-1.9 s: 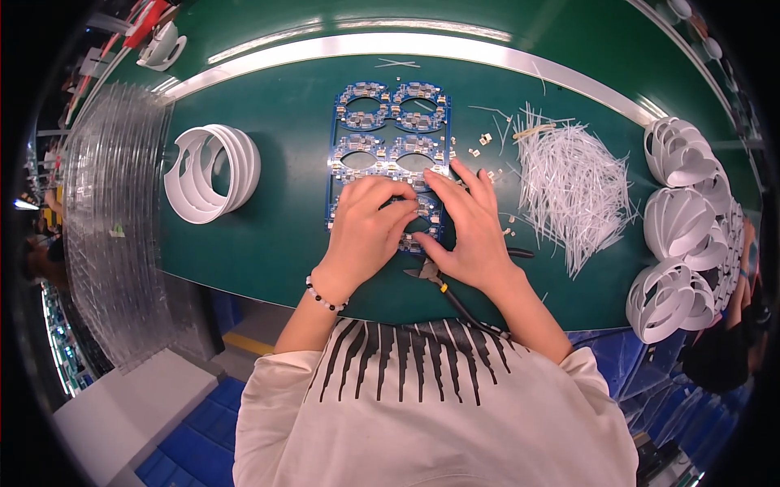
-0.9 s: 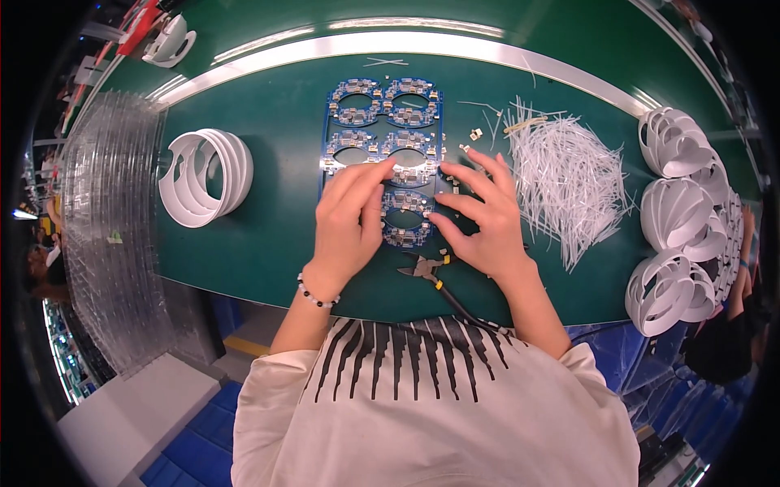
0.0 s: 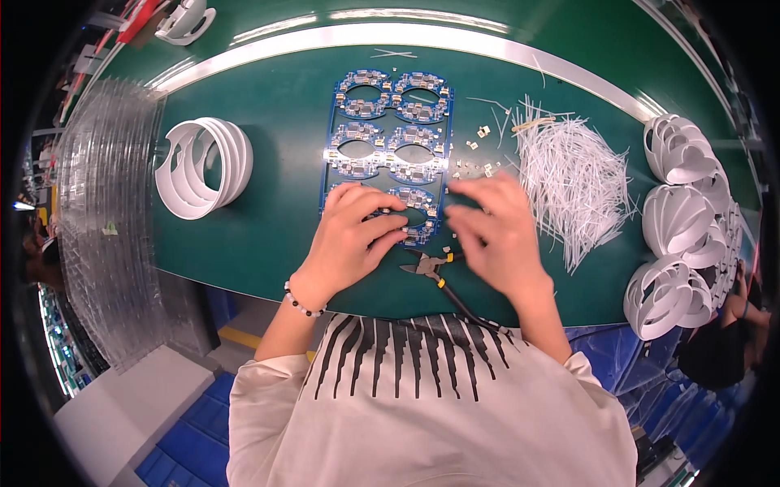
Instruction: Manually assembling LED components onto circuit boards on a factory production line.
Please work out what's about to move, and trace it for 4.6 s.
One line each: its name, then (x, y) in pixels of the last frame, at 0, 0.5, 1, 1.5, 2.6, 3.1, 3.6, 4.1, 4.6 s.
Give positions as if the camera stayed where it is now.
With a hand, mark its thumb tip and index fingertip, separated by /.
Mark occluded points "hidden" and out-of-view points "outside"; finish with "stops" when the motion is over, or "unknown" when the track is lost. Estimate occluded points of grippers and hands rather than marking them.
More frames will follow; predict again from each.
blue six-ring circuit board panel: (388, 149) (396, 156) (393, 164) (399, 156) (402, 158) stops
left hand: (399, 235)/(399, 224) (418, 231)/(419, 225) (445, 233)/(441, 226) (350, 237)/(353, 224) (447, 235)/(446, 229) (343, 236)/(349, 228) (357, 237)/(355, 226) (361, 233)/(358, 226) (354, 229)/(350, 228)
right hand: (457, 225)/(454, 211) (446, 226)/(446, 220) (469, 212)/(474, 210) (416, 242)/(410, 227) (496, 205)/(490, 209) (415, 237)/(408, 228) (391, 217)/(381, 204) (393, 222)/(385, 213) (381, 219)/(385, 212)

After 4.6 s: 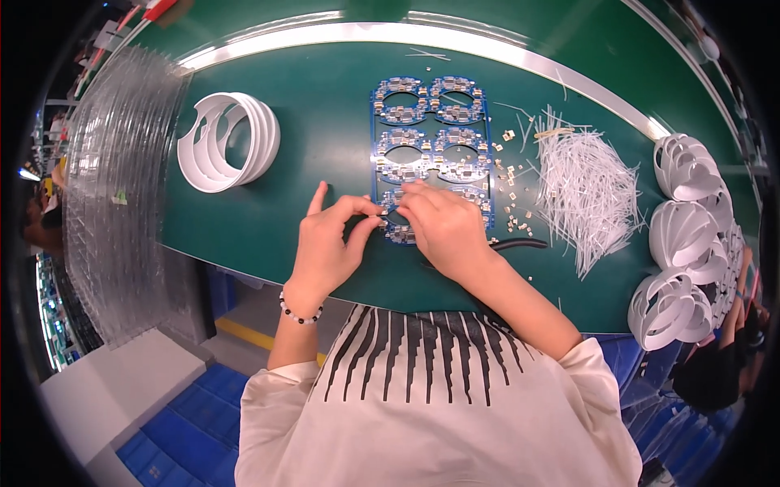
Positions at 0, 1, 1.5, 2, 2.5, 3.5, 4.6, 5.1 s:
blue six-ring circuit board panel: (431, 153) (432, 155) (430, 150) (430, 151) (434, 154) (433, 152) (439, 153) (471, 196)
black and yellow cutting pliers: (497, 247) (497, 247) (497, 247) (497, 247) (497, 247) (497, 247) (497, 247) (471, 308)
left hand: (374, 216)/(371, 215) (382, 216)/(382, 208) (450, 201)/(453, 196) (399, 227)/(401, 218) (408, 232)/(405, 225) (436, 212)/(441, 206) (491, 208)/(514, 170) (512, 186)/(552, 169)
right hand: (402, 208)/(407, 201) (449, 237)/(451, 215) (485, 232)/(489, 218) (491, 228)/(488, 213) (501, 220)/(500, 201) (497, 270)/(507, 250) (494, 319)/(492, 247) (521, 313)/(508, 278)

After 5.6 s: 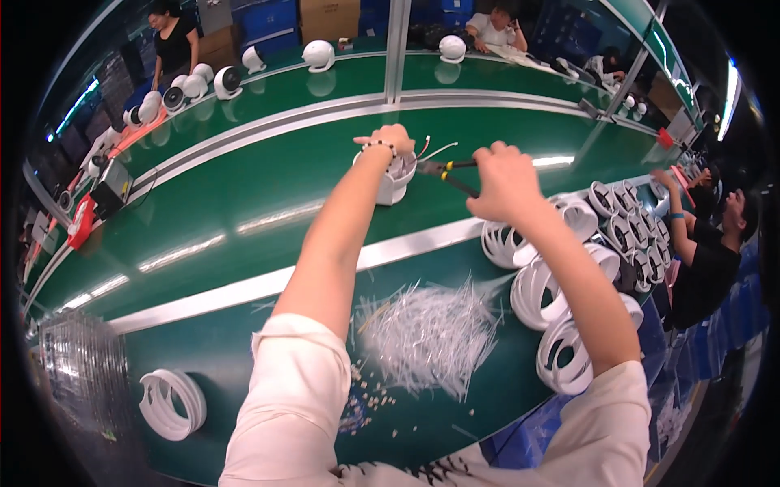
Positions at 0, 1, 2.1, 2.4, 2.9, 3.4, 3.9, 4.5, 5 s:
blue six-ring circuit board panel: (341, 396) (341, 396) (341, 396) (313, 375) (314, 363) (241, 373) (187, 378) (182, 392) (163, 421)
black and yellow cutting pliers: (445, 170) (454, 154) (431, 396) (415, 422) (408, 424) (414, 432) (414, 428) (415, 433) (399, 446)
left hand: (410, 138)/(400, 128) (437, 145)/(433, 142) (263, 402)/(245, 394) (291, 385)/(261, 375) (286, 360)/(260, 360) (238, 380)/(212, 386) (205, 390)/(193, 405) (170, 396)/(168, 396) (154, 425)/(155, 415)
right hand: (478, 195)/(484, 166) (478, 176)/(484, 160) (461, 408)/(474, 372) (435, 431)/(446, 404) (430, 431)/(438, 406) (434, 435)/(441, 411) (434, 434)/(441, 407) (438, 436)/(440, 410) (432, 443)/(421, 421)

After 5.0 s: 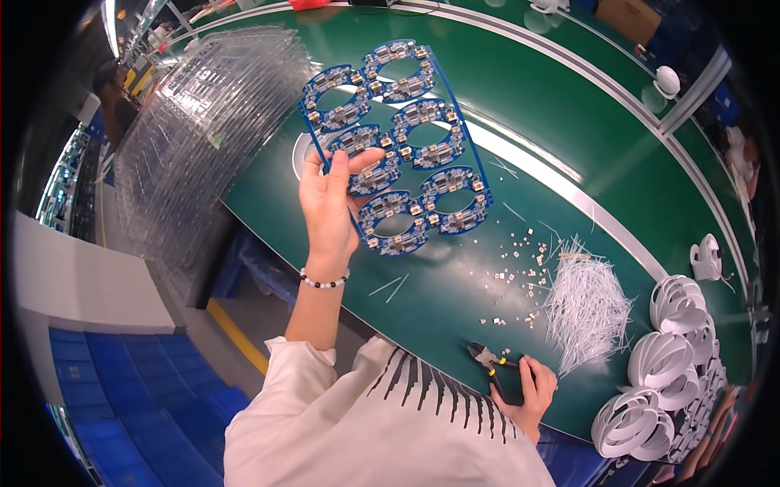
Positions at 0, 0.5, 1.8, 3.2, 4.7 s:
blue six-ring circuit board panel: (396, 146) (334, 148) (148, 133) (129, 139) hidden
black and yellow cutting pliers: (494, 363) (484, 345) hidden hidden (493, 345)
left hand: (336, 150)/(340, 145) (308, 162)/(304, 156) (142, 147)/(139, 147) (137, 145)/(137, 148) (201, 64)/(193, 60)
right hand: (498, 386)/(521, 361) (485, 376)/(505, 343) (473, 328)/(470, 320) (448, 315)/(445, 306) (340, 316)/(325, 287)

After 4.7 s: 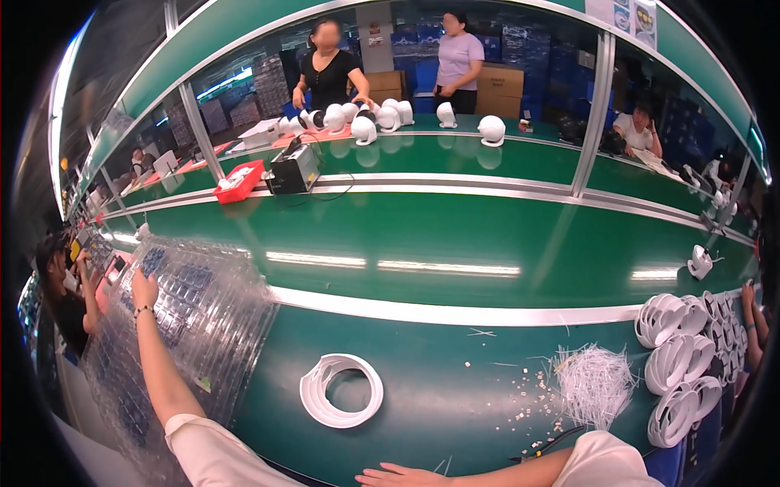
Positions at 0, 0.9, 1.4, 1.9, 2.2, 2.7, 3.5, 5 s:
blue six-ring circuit board panel: (154, 259) (154, 259) (154, 259) (144, 273) (143, 274) (147, 272) (137, 256) (439, 374)
left hand: (149, 274)/(140, 268) (157, 270)/(145, 267) (153, 287)/(138, 282) (140, 276)/(132, 281) (134, 295)/(127, 289) (133, 299)/(117, 300) (127, 280)/(113, 282) (385, 430)/(406, 409)
right hand: outside/(367, 486) outside outside/(363, 486) outside/(375, 485) outside/(372, 484) outside/(370, 483) outside/(375, 486) (558, 329)/(539, 334)

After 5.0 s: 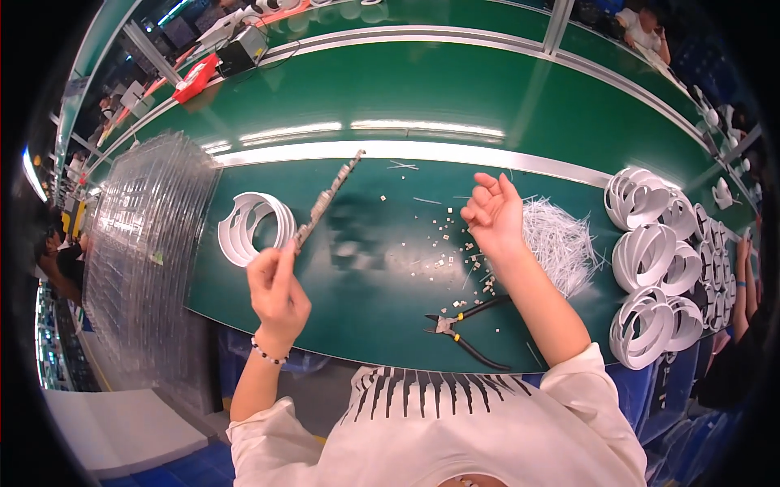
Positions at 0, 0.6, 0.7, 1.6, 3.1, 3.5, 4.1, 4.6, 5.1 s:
blue six-ring circuit board panel: (327, 201) (351, 264) (355, 262) (356, 257) (368, 253) (367, 262) (369, 265) (365, 266) (364, 269)
left hand: (283, 268)/(290, 240) (327, 326)/(340, 307) (335, 327)/(347, 304) (329, 298)/(325, 281) (369, 234)/(368, 219) (365, 233)/(365, 222) stops
right hand: (501, 173)/(474, 174) (582, 182)/(558, 166) (585, 182)/(563, 164) (652, 108)/(630, 86) (392, 221)/(393, 215) (392, 232)/(396, 226) (395, 231)/(399, 226) (395, 229)/(397, 223) (418, 229)/(419, 224)

